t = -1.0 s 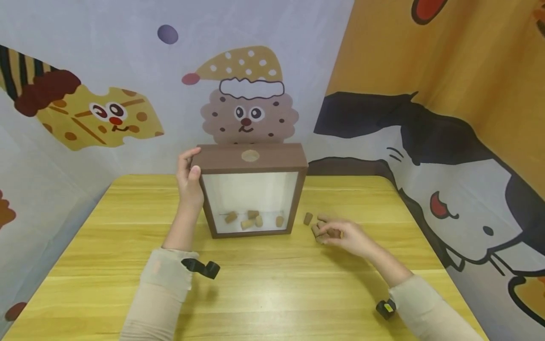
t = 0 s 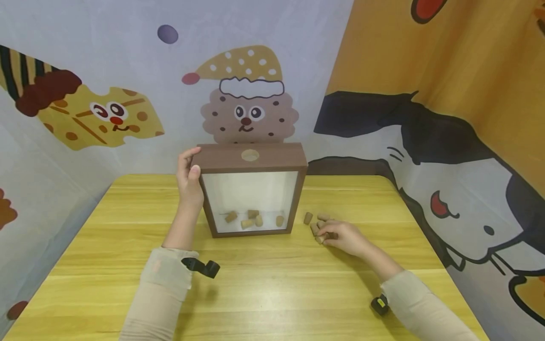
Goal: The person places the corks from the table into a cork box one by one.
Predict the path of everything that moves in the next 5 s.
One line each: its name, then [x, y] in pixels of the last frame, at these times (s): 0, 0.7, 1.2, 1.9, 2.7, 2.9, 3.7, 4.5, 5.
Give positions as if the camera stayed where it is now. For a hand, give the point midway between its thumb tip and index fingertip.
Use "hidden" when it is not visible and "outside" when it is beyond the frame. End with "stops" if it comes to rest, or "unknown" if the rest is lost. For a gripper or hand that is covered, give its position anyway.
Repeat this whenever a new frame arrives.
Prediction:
tan cork: [321, 238] [319, 229] [312, 206] [280, 153] [250, 148] [249, 161] [243, 216] stops
right hand: [322, 241] [320, 230] [317, 209] [281, 156] [252, 145] [252, 147] [294, 180] [320, 221] [324, 227]

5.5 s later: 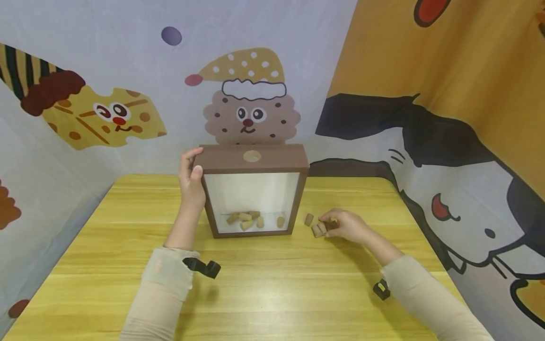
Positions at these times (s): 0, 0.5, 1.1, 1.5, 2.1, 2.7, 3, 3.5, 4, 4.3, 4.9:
tan cork: [322, 227] [322, 227] [324, 223] [323, 212] [310, 189] [275, 154] [260, 148] [250, 151] hidden hidden hidden
right hand: [325, 229] [323, 229] [325, 223] [325, 213] [314, 193] [277, 157] [262, 149] [255, 148] [265, 154] [291, 172] [325, 207]

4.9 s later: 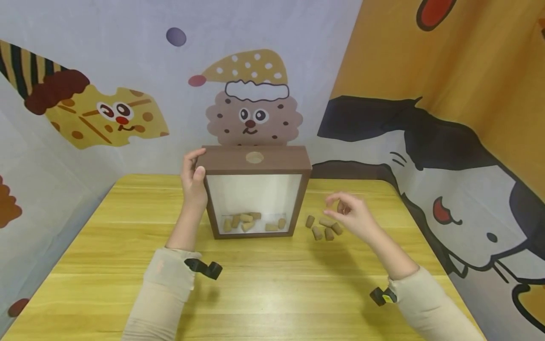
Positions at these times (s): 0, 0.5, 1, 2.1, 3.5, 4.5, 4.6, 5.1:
tan cork: [336, 228] [336, 228] [337, 228] [341, 225] [307, 172] [260, 145] [257, 144] hidden
right hand: [327, 208] [336, 219] [337, 224] [342, 225] [310, 175] [262, 145] [260, 145] [260, 149]

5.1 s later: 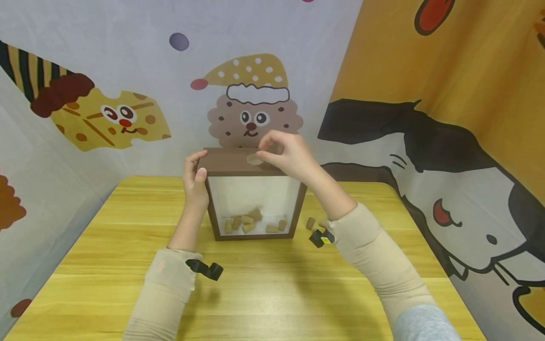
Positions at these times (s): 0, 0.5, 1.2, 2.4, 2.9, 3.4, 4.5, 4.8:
brown cork: [329, 236] [329, 236] [329, 236] [329, 236] [328, 235] [330, 235] [318, 200] [305, 181]
right hand: [261, 151] [281, 164] [318, 204] [330, 233] [329, 234] [330, 235] [321, 201] [305, 183]

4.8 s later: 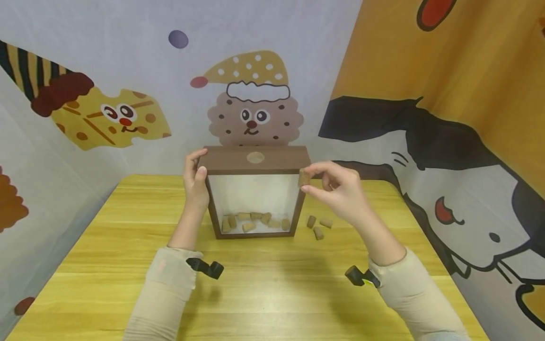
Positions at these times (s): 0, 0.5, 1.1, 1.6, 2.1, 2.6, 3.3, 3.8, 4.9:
brown cork: [305, 179] [278, 154] [257, 148] hidden hidden hidden hidden hidden hidden
right hand: [306, 182] [277, 155] [257, 147] [259, 150] [289, 166] [312, 202] [321, 227] stops

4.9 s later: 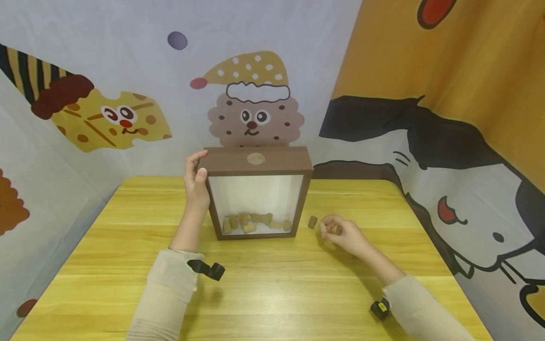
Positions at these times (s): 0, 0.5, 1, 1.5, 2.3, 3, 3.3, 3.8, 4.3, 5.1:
tan cork: [324, 230] [323, 218] [317, 203] [299, 173] [264, 145] hidden hidden hidden hidden hidden
right hand: [324, 229] [325, 219] [319, 205] [300, 176] [265, 145] [260, 147] [270, 153] [304, 183] [321, 208] [330, 220]

